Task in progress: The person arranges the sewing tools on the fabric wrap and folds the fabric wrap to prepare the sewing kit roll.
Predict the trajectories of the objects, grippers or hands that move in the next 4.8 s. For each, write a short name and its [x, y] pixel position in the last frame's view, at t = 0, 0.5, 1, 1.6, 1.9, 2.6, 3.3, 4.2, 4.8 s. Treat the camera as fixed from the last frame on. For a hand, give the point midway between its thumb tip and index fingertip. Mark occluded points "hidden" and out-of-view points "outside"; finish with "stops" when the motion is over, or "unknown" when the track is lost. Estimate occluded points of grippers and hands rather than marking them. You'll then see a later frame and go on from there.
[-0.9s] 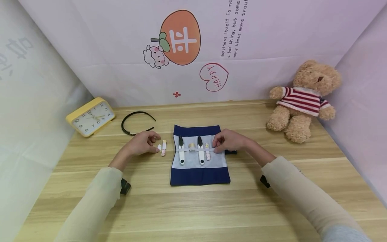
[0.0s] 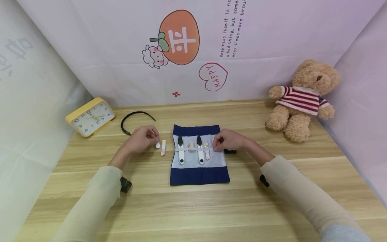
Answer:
small white needle threader: [158, 145] [176, 138] [192, 140] [206, 141] [209, 143] [213, 145] [213, 152] stops
left hand: [163, 139] [180, 132] [197, 133] [209, 135] [213, 137] [216, 140] [217, 145] [200, 133] [175, 137]

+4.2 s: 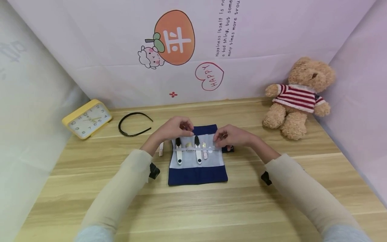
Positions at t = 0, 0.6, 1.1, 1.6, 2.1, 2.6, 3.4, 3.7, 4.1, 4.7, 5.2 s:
pink and white gold-tipped needle pack: [161, 149] [161, 149] [161, 149] [161, 148] [161, 147] [161, 145] [179, 138] [187, 133] [198, 135] [210, 138] [214, 139]
left hand: [197, 133] [172, 137] [163, 143] [165, 145] [166, 144] [166, 139] [184, 132] [191, 127] [202, 129] [213, 131] [216, 133]

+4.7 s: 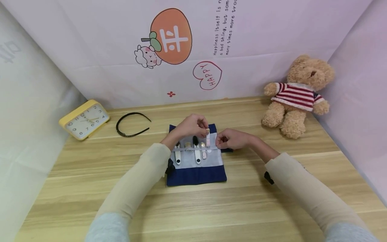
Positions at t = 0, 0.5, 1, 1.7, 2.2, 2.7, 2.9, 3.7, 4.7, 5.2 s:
navy blue fabric tool wrap: [196, 155] [196, 155] [196, 155] [196, 155] [196, 155] [196, 155] [196, 155] [195, 155] [197, 146] [195, 143]
pink and white gold-tipped needle pack: [208, 138] [212, 139] [214, 141] [215, 149] [190, 123] stops
left hand: [211, 131] [214, 132] [217, 137] [218, 142] [195, 129] [173, 123] [174, 123] [174, 127] [162, 141] [162, 150]
right hand: [222, 147] [222, 147] [222, 147] [222, 146] [225, 149] [233, 166] [232, 172] [231, 178] [236, 147] [233, 130]

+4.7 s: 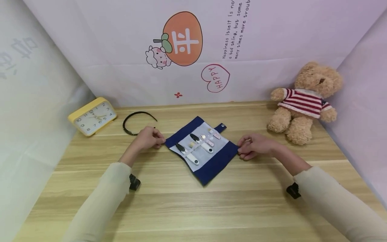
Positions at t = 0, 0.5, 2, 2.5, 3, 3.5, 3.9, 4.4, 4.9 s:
navy blue fabric tool wrap: [202, 147] [200, 144] [198, 141] [198, 141] [197, 139] stops
left hand: [168, 141] [168, 149] [179, 157] [181, 161] [179, 152] [184, 143] [197, 150] [199, 148] [197, 144]
right hand: [242, 150] [239, 133] [224, 146] [226, 161] [225, 149] [223, 144] [223, 144] [205, 147] [201, 145]

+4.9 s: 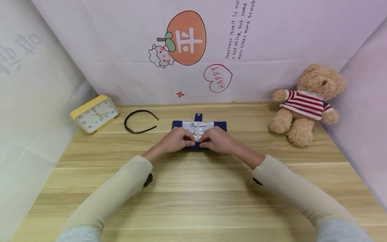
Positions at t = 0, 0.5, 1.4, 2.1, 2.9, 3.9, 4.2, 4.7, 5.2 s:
navy blue fabric tool wrap: [199, 136] [199, 134] [199, 132] [199, 130] [199, 129] stops
left hand: [199, 143] [200, 140] [199, 134] [199, 132] [197, 127] stops
right hand: [203, 145] [203, 138] [201, 134] [202, 131] [203, 121] [204, 111] [203, 114] [202, 120] [202, 121]

